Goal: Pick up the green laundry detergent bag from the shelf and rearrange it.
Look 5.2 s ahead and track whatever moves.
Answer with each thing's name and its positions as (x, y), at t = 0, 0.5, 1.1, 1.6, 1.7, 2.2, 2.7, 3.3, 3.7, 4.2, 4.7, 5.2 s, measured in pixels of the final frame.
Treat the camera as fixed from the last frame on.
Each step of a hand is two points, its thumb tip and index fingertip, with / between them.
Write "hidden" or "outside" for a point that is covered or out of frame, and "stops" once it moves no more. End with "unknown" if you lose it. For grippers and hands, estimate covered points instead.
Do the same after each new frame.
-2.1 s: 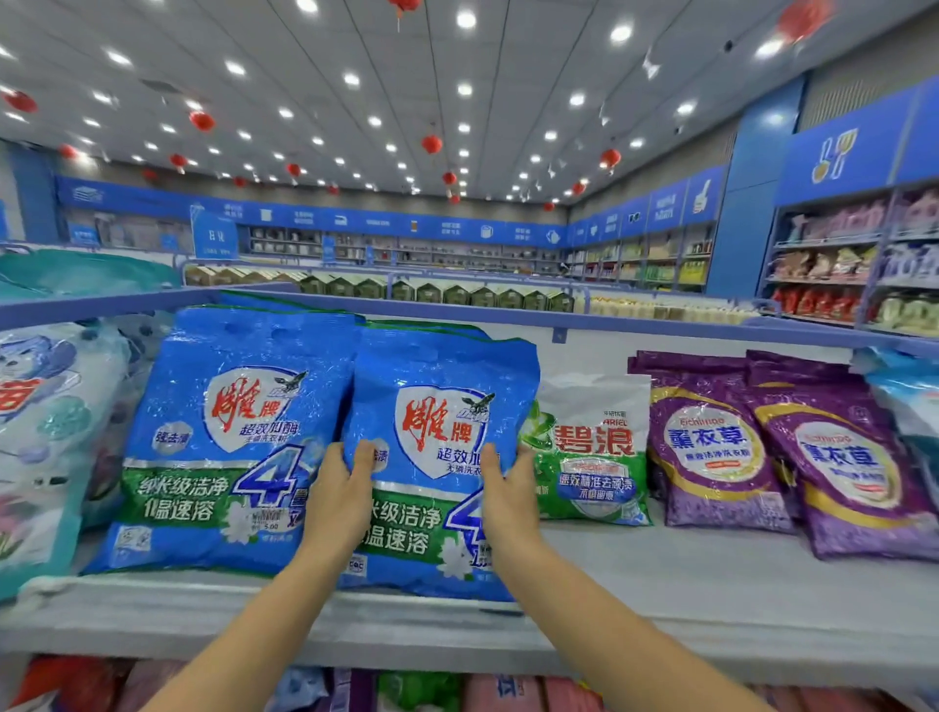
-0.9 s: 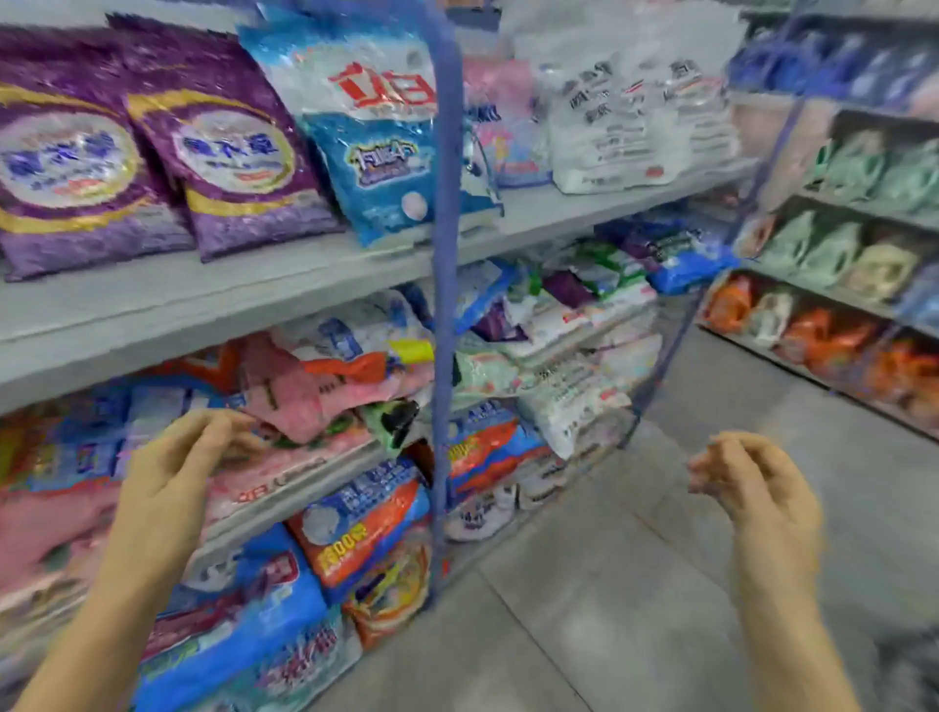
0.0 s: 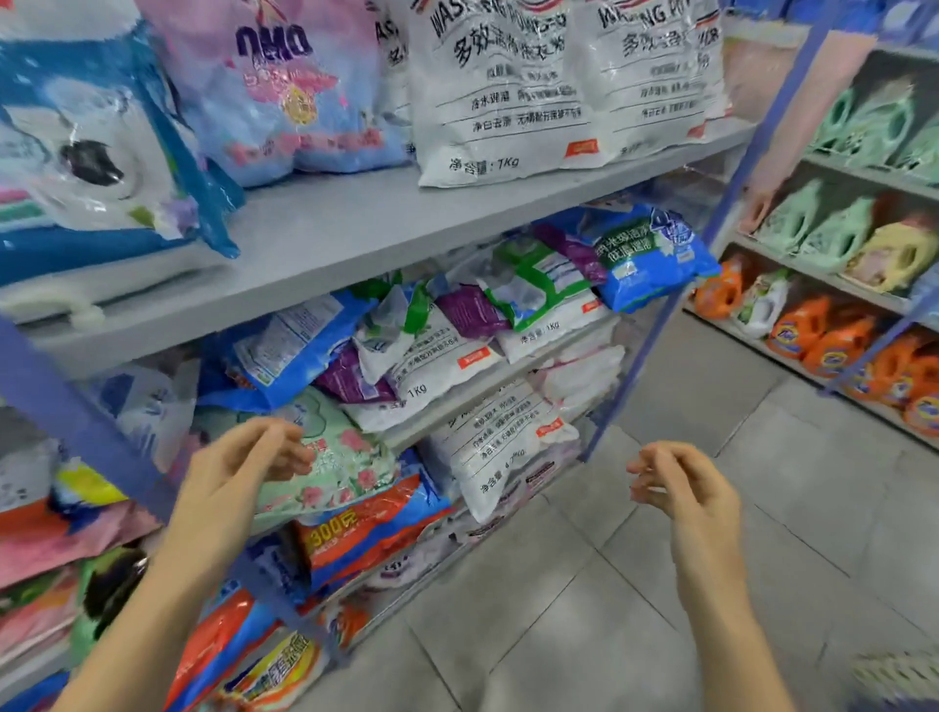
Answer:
green and white Ariel detergent bag: (528, 277) (528, 277) (521, 273) (547, 290) (549, 299) (516, 314) (428, 308) (339, 320) outside hidden outside outside
left hand: (283, 428)/(309, 436) (354, 391)/(374, 393) (428, 394)/(430, 400) (501, 368)/(502, 378) (529, 368)/(533, 384) (502, 328)/(525, 317) (470, 279)/(434, 291) (388, 270)/(344, 304) unknown
right hand: (655, 449)/(639, 456) (539, 320)/(537, 304) (538, 285)/(543, 295) (585, 231)/(569, 245) (590, 241)/(572, 255) (617, 231)/(577, 248) (580, 215)/(534, 209) (468, 178)/(441, 198) outside unknown

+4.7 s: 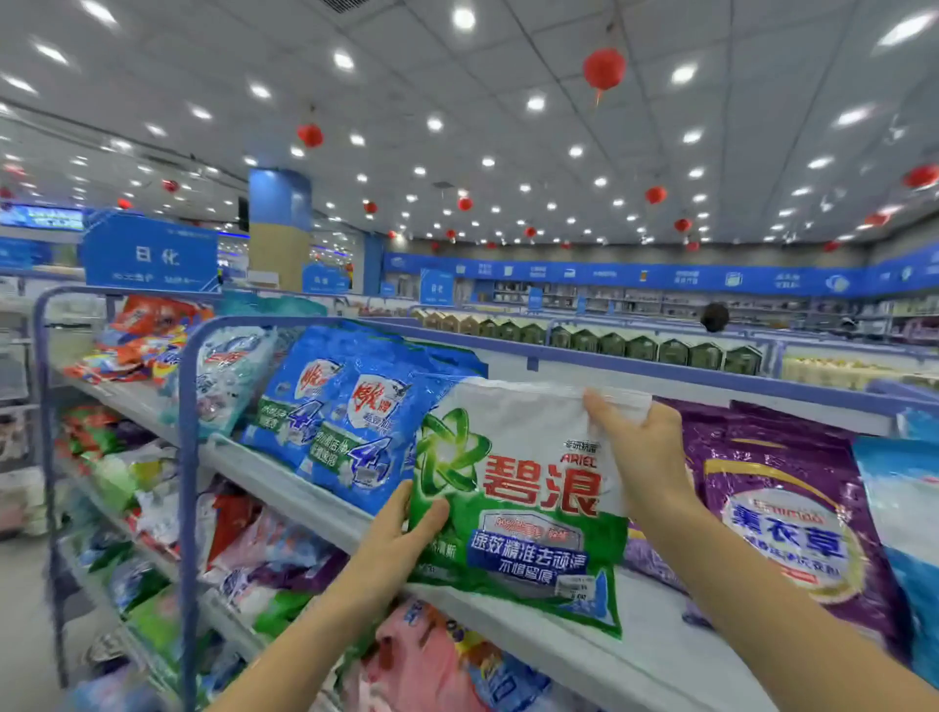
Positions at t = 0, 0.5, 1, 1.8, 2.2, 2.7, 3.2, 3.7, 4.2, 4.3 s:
green and white Ariel detergent bag: (525, 499) (506, 463) stops
left hand: (447, 500)/(444, 478) (461, 456)/(463, 455) (457, 455)/(453, 449) (461, 436)/(468, 414) (550, 701)/outside unknown
right hand: (587, 387)/(589, 413) (559, 398)/(554, 409) (522, 471)/(544, 469) (574, 500)/(585, 472) unknown

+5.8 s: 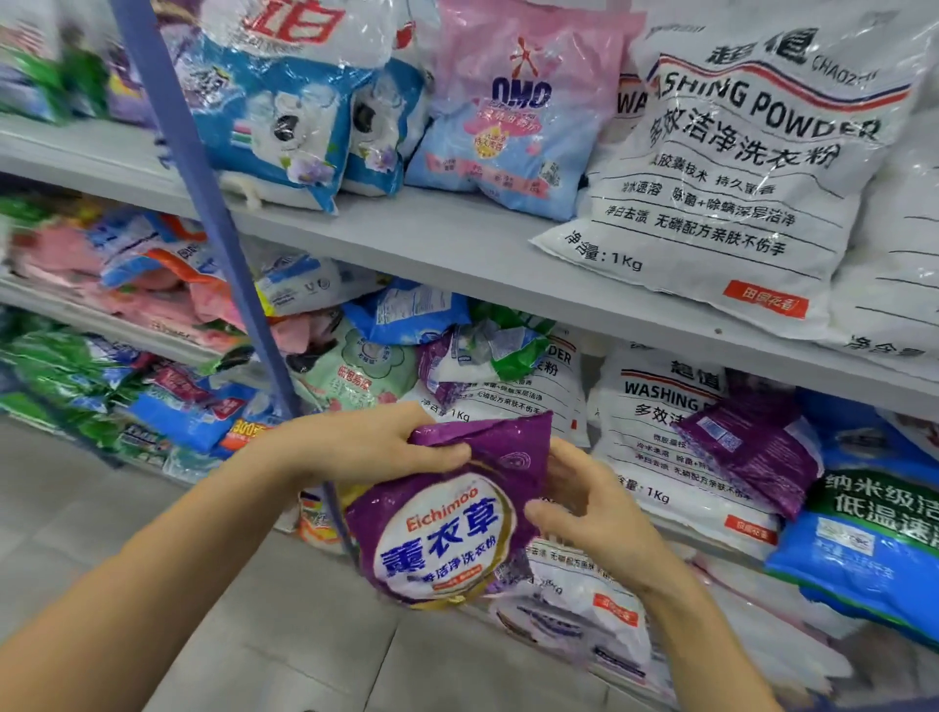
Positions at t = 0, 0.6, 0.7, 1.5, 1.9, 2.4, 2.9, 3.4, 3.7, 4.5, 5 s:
purple lavender detergent bag: (448, 514) (138, 411) (77, 366) outside (120, 44) (215, 85) (200, 90) (205, 92) (199, 91) (165, 90) (165, 90)
left hand: (479, 446)/(460, 478) (115, 350)/(122, 350) (5, 314)/(11, 299) outside (82, 60)/(81, 47) (185, 88)/(196, 93) (147, 128)/(166, 60) (178, 145)/(182, 69) (179, 147)/(185, 71) (69, 76)/(92, 26) (133, 245)/(125, 245)
right hand: (506, 507)/(497, 448) (117, 301)/(103, 311) (29, 246)/(22, 262) outside outside (164, 101)/(182, 65) (192, 92)/(220, 55) (184, 145)/(227, 108) (161, 147)/(218, 128) (65, 113)/(97, 95) (150, 442)/(144, 417)

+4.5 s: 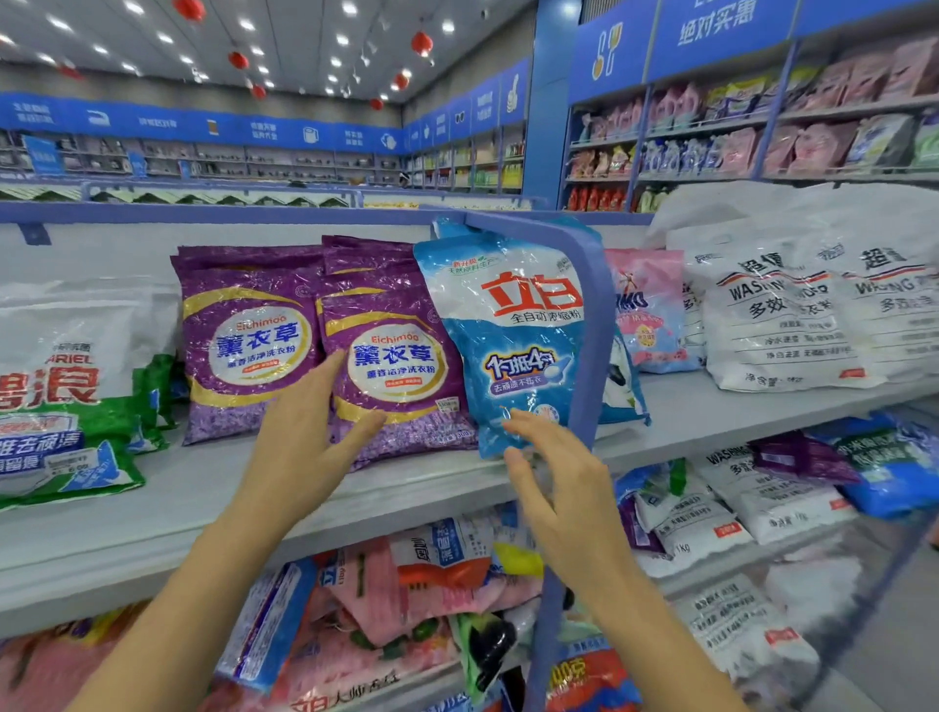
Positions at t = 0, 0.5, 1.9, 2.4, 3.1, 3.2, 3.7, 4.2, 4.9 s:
purple lavender detergent bag: (804, 457) (804, 457) (831, 454) (808, 455) (914, 489) (898, 497) (878, 505) (834, 578) outside
left hand: (383, 407)/(344, 344) (592, 551)/(601, 555) (779, 519)/(787, 519) (863, 524)/(867, 519) (892, 489)/(872, 508) (913, 481)/(854, 501) (908, 464)/(886, 466) (837, 517)/(819, 557) (837, 640)/outside
right hand: (504, 444)/(496, 412) outside (839, 476)/(832, 446) (805, 447)/(797, 443) outside/(904, 481) (917, 472)/(861, 477) (856, 507)/(859, 523) (822, 550)/(816, 559) (876, 602)/(820, 605)

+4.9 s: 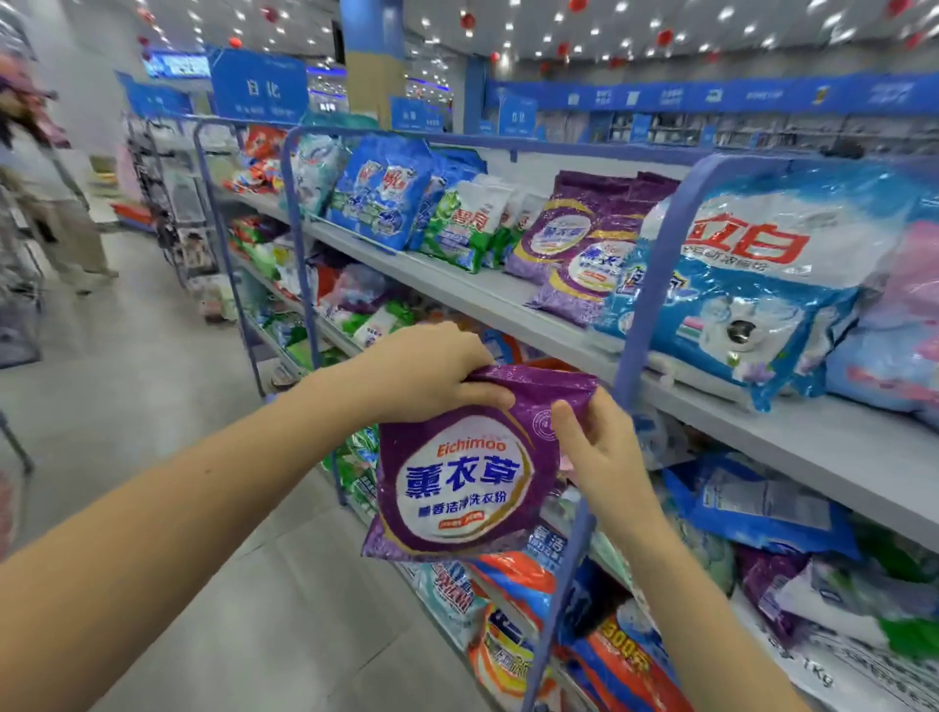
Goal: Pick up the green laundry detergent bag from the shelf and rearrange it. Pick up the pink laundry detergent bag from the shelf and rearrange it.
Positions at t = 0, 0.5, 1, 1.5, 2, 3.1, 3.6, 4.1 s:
purple lavender detergent bag: (469, 467) (466, 321) (482, 239) (531, 213) (554, 226) (528, 234) (534, 243) (534, 243)
left hand: (517, 397)/(460, 392) (425, 291)/(430, 275) (445, 160)/(437, 160) (474, 207)/(510, 214) (502, 204)/(508, 215) (494, 211)/(495, 198) unknown
right hand: (548, 397)/(532, 385) (487, 221)/(491, 260) (530, 161)/(528, 199) (545, 113)/(537, 152) (592, 153)/(581, 173) (566, 156)/(557, 148) (587, 429)/(563, 400) (678, 643)/(645, 596)

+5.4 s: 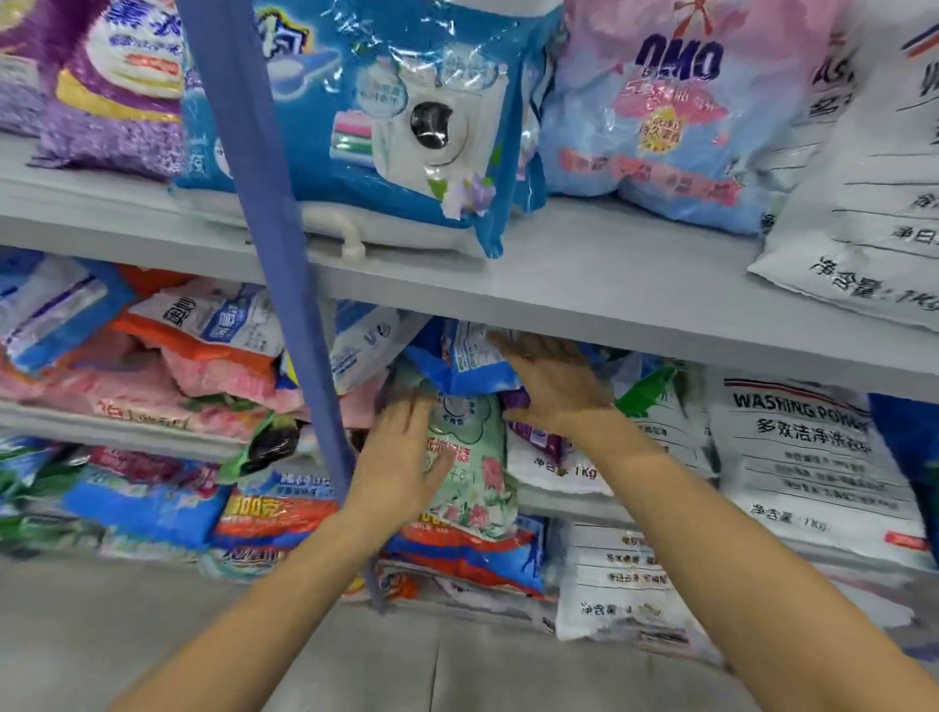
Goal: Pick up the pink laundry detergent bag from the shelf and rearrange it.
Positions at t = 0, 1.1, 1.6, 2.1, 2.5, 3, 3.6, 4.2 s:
blue Diao detergent bag: (472, 357) (575, 417) (653, 431) (623, 228) (600, 139) (261, 25) outside outside
left hand: (451, 442)/(428, 395) (465, 435)/(467, 424) (594, 171)/(568, 177) outside outside outside unknown
right hand: (502, 409)/(494, 327) (662, 396)/(645, 392) (724, 404)/(755, 377) outside outside unknown

